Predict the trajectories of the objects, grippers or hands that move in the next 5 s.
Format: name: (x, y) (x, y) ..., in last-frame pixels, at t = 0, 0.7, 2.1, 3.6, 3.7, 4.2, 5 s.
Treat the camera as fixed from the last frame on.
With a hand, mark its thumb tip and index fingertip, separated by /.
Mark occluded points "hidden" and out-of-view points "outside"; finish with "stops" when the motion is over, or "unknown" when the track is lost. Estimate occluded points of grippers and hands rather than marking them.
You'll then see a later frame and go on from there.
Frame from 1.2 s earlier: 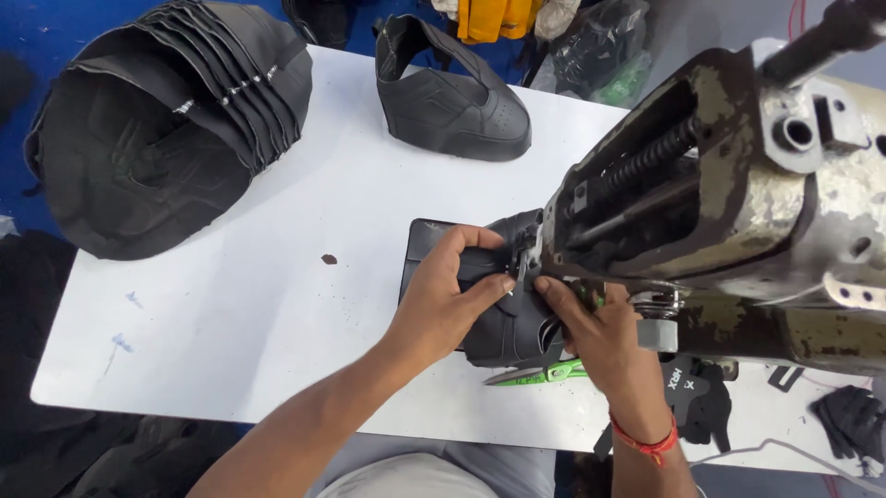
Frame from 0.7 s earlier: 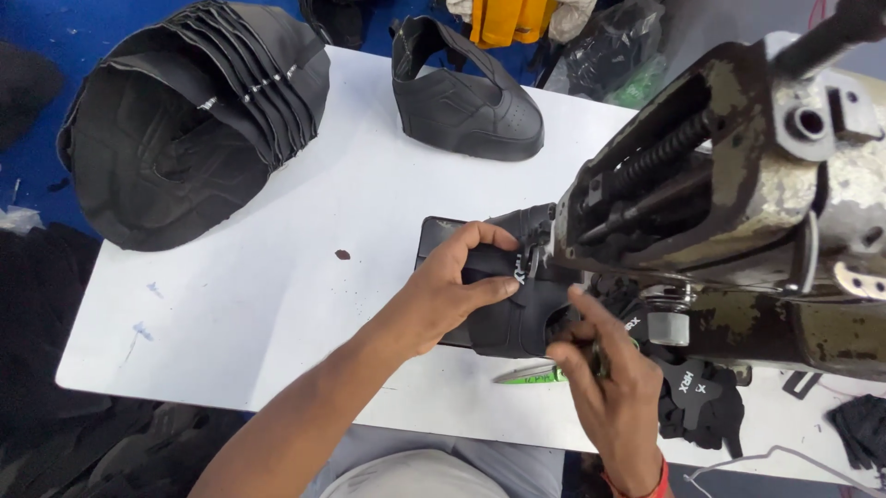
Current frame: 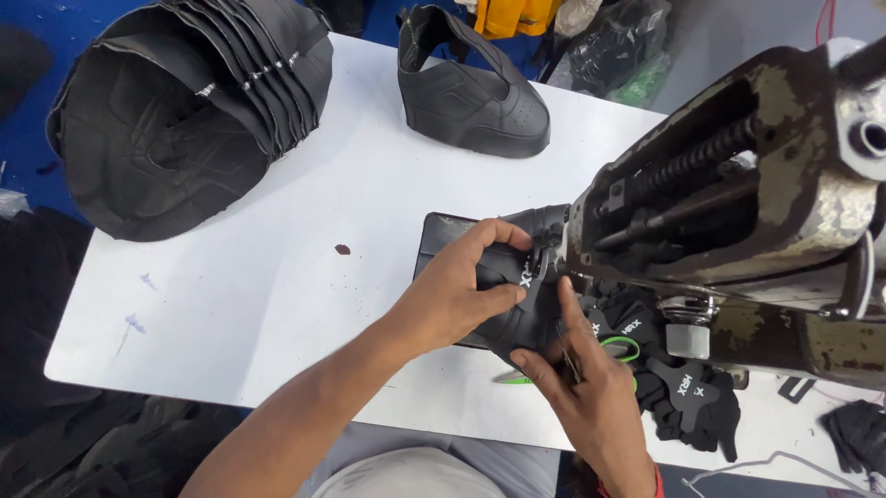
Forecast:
black shoe upper with white HRX logo: (523, 288) (522, 274) (522, 254) (496, 270) (496, 271) (497, 277) (505, 280)
small metal thread snips: (570, 367) (581, 361) (562, 344) (534, 345) (534, 345) (556, 341) (561, 356)
left hand: (518, 295)/(523, 250) (523, 273)/(517, 226) (520, 255)/(519, 207) (495, 319)/(496, 270) (494, 320)/(496, 271) (496, 329)/(494, 278) (497, 258)/(488, 199)
right hand: (521, 358)/(568, 279) (533, 346)/(568, 288) (544, 327)/(553, 277) (553, 340)/(553, 289) (556, 338)/(553, 290) (567, 343)/(556, 291) (563, 336)/(552, 302)

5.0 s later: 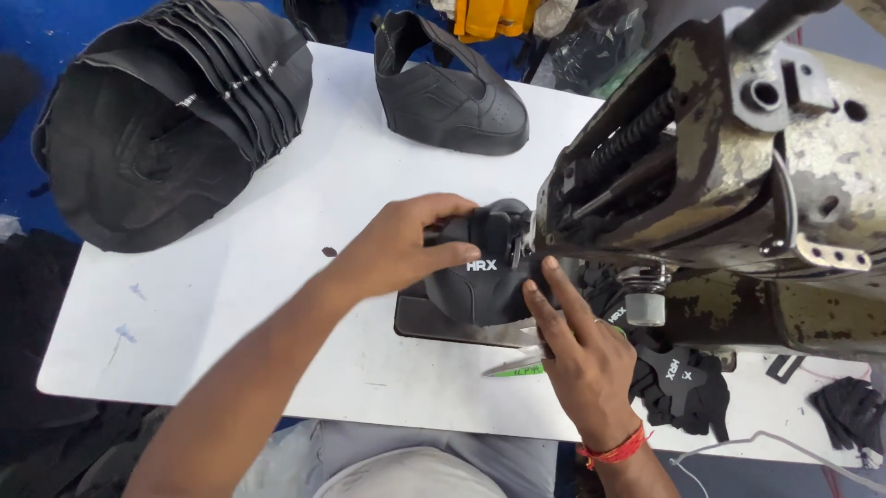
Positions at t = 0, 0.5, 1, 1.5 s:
small metal thread snips: (540, 338) (537, 338) (541, 319) hidden
left hand: (472, 245)/(462, 190) (492, 267)/(485, 227) (493, 276)/(484, 242) (488, 284)/(483, 228)
right hand: (542, 319)/(528, 285) (543, 315)/(525, 285) (548, 296)/(532, 268) (549, 284)/(533, 264)

